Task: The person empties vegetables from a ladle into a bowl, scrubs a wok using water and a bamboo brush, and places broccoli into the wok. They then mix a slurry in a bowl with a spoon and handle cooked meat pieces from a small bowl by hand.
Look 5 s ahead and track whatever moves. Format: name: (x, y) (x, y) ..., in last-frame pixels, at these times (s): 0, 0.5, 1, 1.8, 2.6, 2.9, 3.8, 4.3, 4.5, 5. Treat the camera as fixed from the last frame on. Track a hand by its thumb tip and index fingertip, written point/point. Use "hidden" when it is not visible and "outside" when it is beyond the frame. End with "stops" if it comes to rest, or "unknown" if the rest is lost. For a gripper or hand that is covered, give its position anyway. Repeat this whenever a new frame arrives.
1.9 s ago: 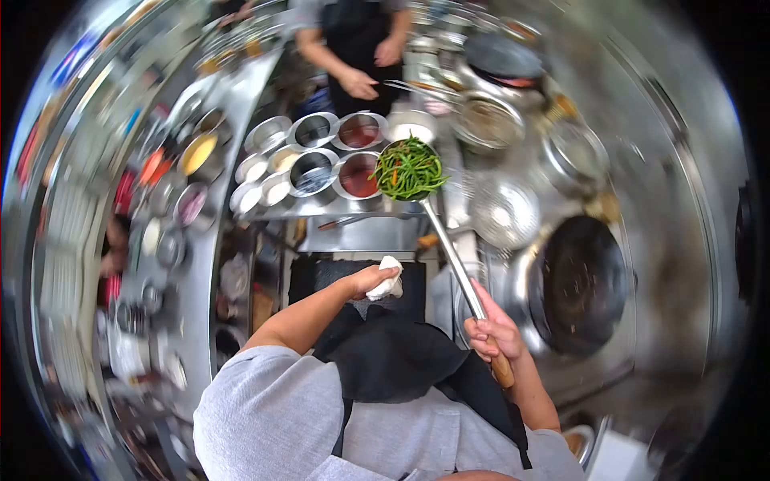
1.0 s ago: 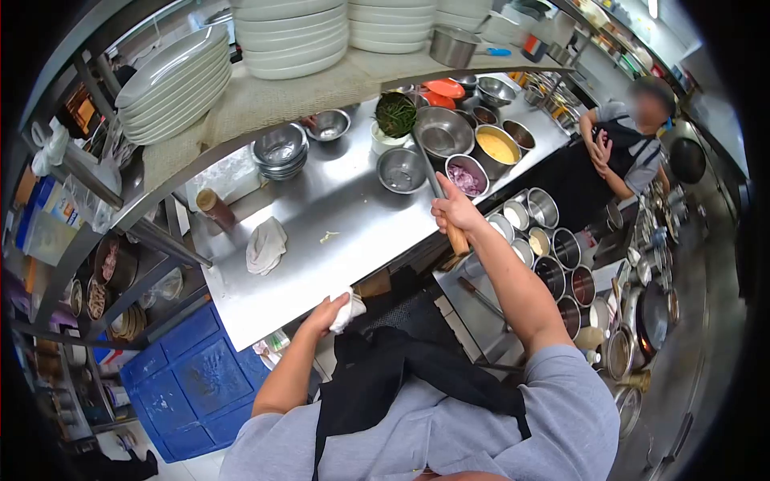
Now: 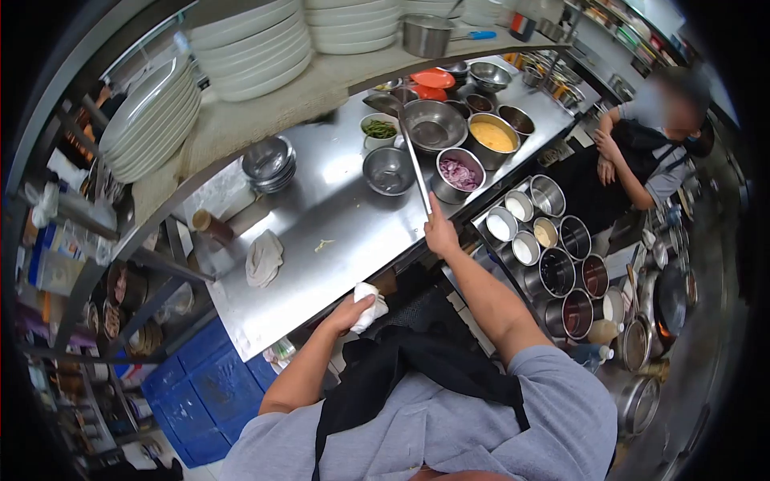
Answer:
long steel ladle with wooden grip: (413, 154) (525, 297) (615, 479) (626, 471) (650, 437) (643, 474) outside outside outside (655, 419)
small folded white cloth: (368, 307) (427, 309) (460, 330) (479, 352) (564, 403) (570, 411) (556, 420) stops
left hand: (372, 295)/(375, 296) (448, 317)/(443, 318) (469, 346)/(461, 342) (495, 374)/(488, 370) (580, 418)/(573, 415) (584, 423)/(579, 421) (558, 425)/(571, 424) (571, 399)/(576, 393) (572, 403)/(569, 403) (594, 407)/(591, 406)
right hand: (429, 226)/(437, 194) (504, 399)/(504, 374) (582, 478)/(588, 477) (599, 479)/outside (653, 439)/(651, 440) outside outside outside outside (657, 415)/(655, 418)

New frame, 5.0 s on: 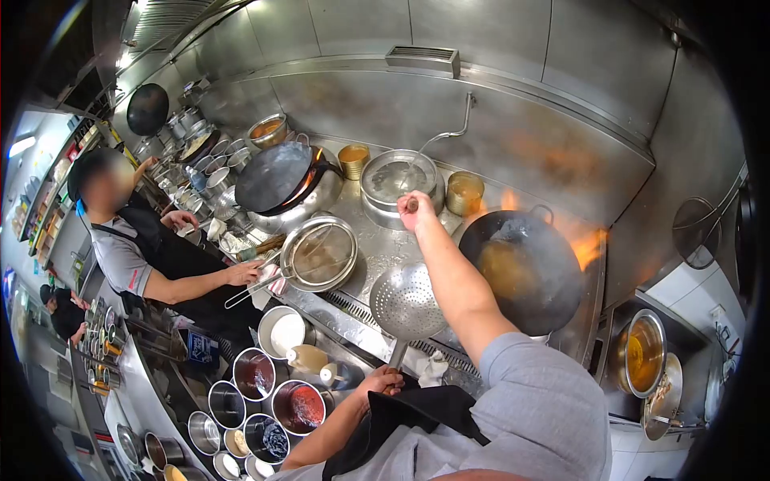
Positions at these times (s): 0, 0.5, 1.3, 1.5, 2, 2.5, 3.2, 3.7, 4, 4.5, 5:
long steel ladle with wooden grip: (410, 192) (512, 211) (591, 310) (574, 323) (563, 296) (572, 280) (575, 373) stops
small folded white cloth: (430, 367) (430, 367) (430, 367) (430, 367) (430, 367) (424, 368) (423, 333) (452, 278) (456, 282) (460, 288) (458, 290)
perforated steel skimmer with wooden handle: (409, 303) (476, 251) (503, 259) (463, 228) (399, 302) stops
bamboo wok brush: (548, 400) (548, 400) (548, 400) (548, 400) (548, 400) (548, 400) (548, 400) (589, 364) (517, 299) (546, 301) (543, 299)
left hand: (401, 376)/(401, 373) (467, 332)/(462, 337) (498, 336)/(494, 319) (457, 342)/(446, 309) (410, 384)/(404, 375) (419, 375)/(414, 352) (435, 321)/(440, 326) (467, 280)/(449, 275) (466, 285)/(448, 275) (470, 290)/(452, 280) (471, 293)/(453, 282)
right hand: (404, 195)/(409, 198) (533, 238)/(531, 240) (570, 384)/(588, 350) (557, 391)/(574, 357) (541, 368)/(556, 336) (546, 359)/(565, 331) (553, 411)/(570, 398) (578, 386)/(593, 367) (526, 301)/(524, 290) (559, 304)/(558, 298) (557, 308)/(557, 301)

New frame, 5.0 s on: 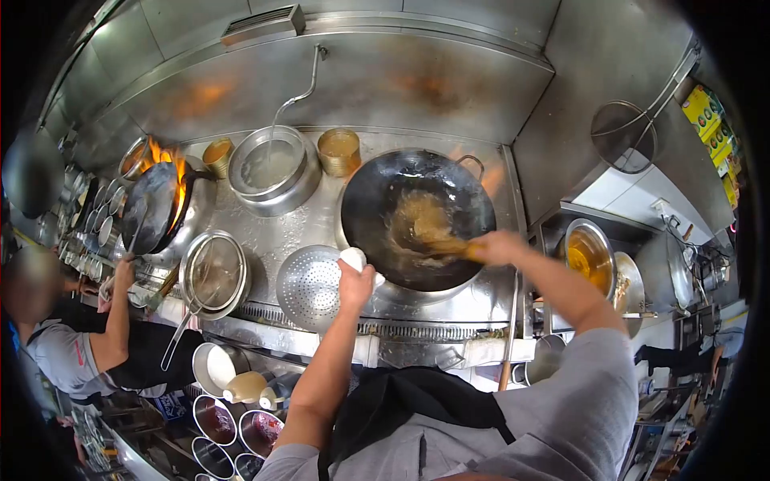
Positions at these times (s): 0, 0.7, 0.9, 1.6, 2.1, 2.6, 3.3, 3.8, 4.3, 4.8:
small folded white cloth: (357, 263) (355, 263) (356, 262) (355, 260) (361, 266) (360, 268) (359, 299) (389, 289) (467, 267) (365, 277)
large black wok: (417, 219) (420, 219) (419, 220) (420, 219) (419, 220) (421, 220) (409, 236) (418, 229) (463, 211) (419, 230)
bamboo wok brush: (455, 248) (384, 241) (450, 234) (430, 183) (484, 204) (492, 236) (543, 296) (550, 303) (525, 266) (544, 244)
left hand: (370, 267)/(347, 260) (366, 259)/(352, 255) (365, 264)/(352, 255) (365, 265)/(360, 253) (371, 270)/(363, 258) (368, 257)/(366, 265) (367, 298)/(365, 292) (392, 291)/(382, 281) (465, 271)/(441, 249) (373, 279)/(357, 270)
right hand: (473, 253)/(472, 244) (402, 254)/(400, 239) (469, 239)/(469, 232) (436, 201)/(439, 196) (485, 213)/(493, 212) (502, 244)/(506, 242) (540, 302)/(535, 294) (545, 303)/(539, 295) (520, 259)/(512, 261) (541, 233)/(530, 238)

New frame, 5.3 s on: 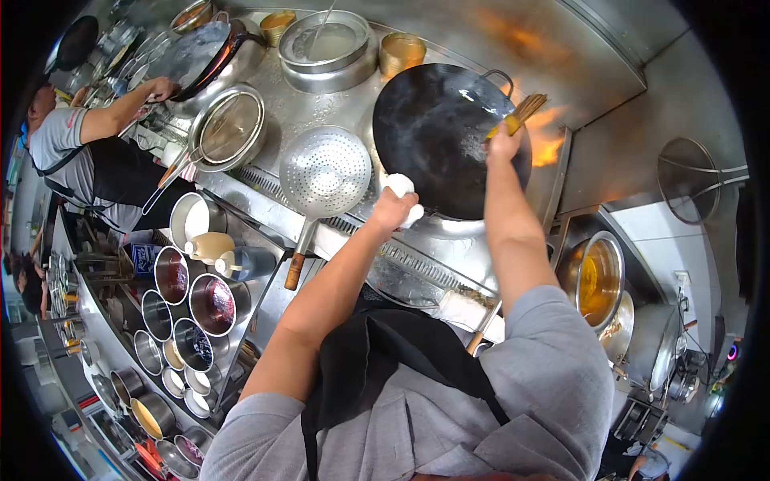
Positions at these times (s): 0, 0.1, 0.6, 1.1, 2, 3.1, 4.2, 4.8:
long steel ladle with wooden grip: (491, 319) (491, 319) (491, 319) (491, 319) (491, 319) (491, 319) (397, 47) (334, 34)
small folded white cloth: (402, 197) (402, 194) (404, 196) (375, 211) (339, 250) stops
bamboo wok brush: (516, 117) (471, 118) (576, 116) (506, 179) (470, 281) stops
large white towel: hidden hidden hidden hidden (386, 295) (365, 342) hidden hidden
left hand: (413, 195)/(410, 195) (413, 195)/(410, 197) (415, 193)/(412, 197) (382, 204)/(383, 200) (348, 306)/(337, 290) (359, 337)/(359, 333) (282, 336)/(281, 332) (306, 415)/(304, 411)
right hand: (503, 121)/(513, 122) (463, 128)/(475, 124) (564, 133)/(577, 129) (503, 186)/(506, 178) (470, 314)/(480, 300) (372, 377)/(368, 361) (404, 106)/(412, 81) (346, 25)/(348, 28)

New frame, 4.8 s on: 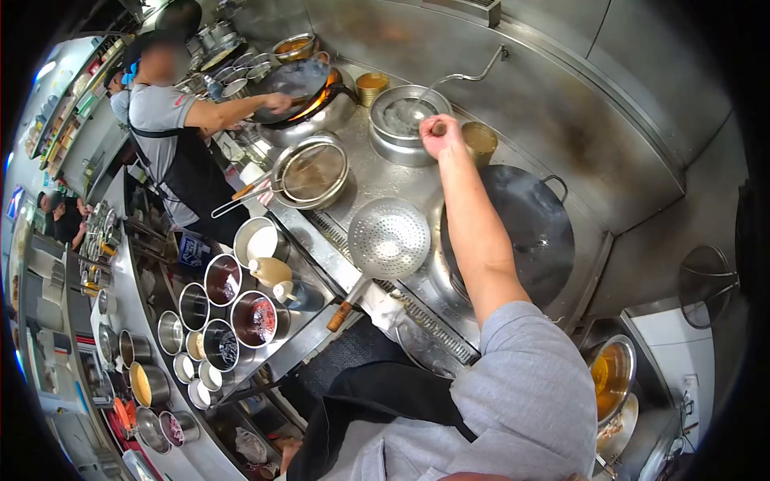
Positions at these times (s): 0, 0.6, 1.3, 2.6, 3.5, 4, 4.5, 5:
long steel ladle with wooden grip: (423, 120) (599, 232) (452, 122) (434, 125) (468, 140) (544, 204) (490, 303) (487, 310)
left hand: (302, 440)/(302, 437) (292, 389)/(294, 385) (291, 405)/(290, 396) (305, 444)/(304, 431) (298, 427)/(295, 418) (296, 439)/(295, 429) (292, 454)/(293, 446) (310, 476)/(311, 470)
right hand: (436, 117)/(437, 120) (563, 269)/(588, 259) (440, 174)/(454, 150) (423, 166)/(430, 149) (493, 154)/(485, 152) (554, 229)/(560, 228) (504, 330)/(505, 332) (488, 358)/(491, 328)

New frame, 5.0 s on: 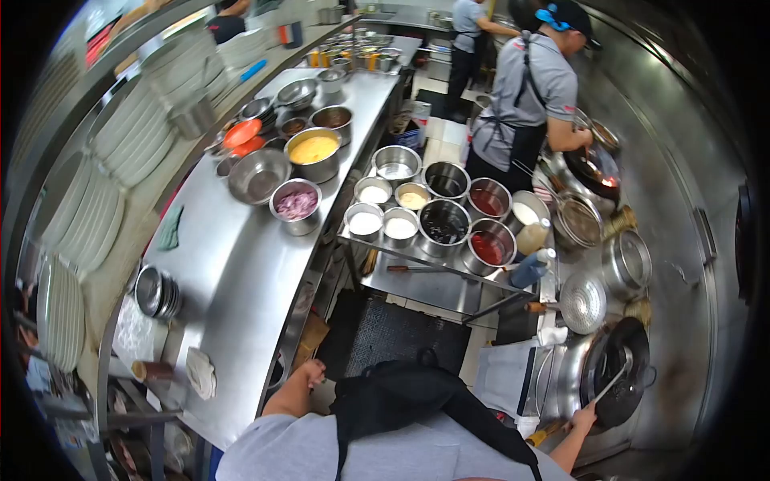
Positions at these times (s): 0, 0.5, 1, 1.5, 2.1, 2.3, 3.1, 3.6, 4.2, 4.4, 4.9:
long steel ladle with wooden grip: (609, 385) (628, 374) (628, 374) (628, 374) (628, 374) (628, 374) (628, 374) (628, 374) (628, 374) hidden hidden
large white towel: (502, 375) (502, 375) (502, 375) (527, 348) (488, 344) (505, 345) (473, 344) hidden hidden hidden hidden
left hand: (322, 372)/(327, 369) (364, 348)/(372, 340) (386, 339)/(386, 335) (508, 325)/(507, 320) (415, 352)/(412, 347) (364, 384)/(362, 379) (341, 383)/(334, 376) (110, 264)/(105, 240) (105, 255)/(107, 244) stops
right hand: (582, 414)/(597, 398) (514, 352)/(512, 341) (493, 397)/(489, 401) (502, 346)/(495, 346) (483, 356)/(483, 353) (495, 352)/(501, 352) (480, 354)/(477, 350) (445, 347)/(443, 349) (167, 333)/(158, 326) (104, 414)/(100, 396) (106, 399)/(95, 386)

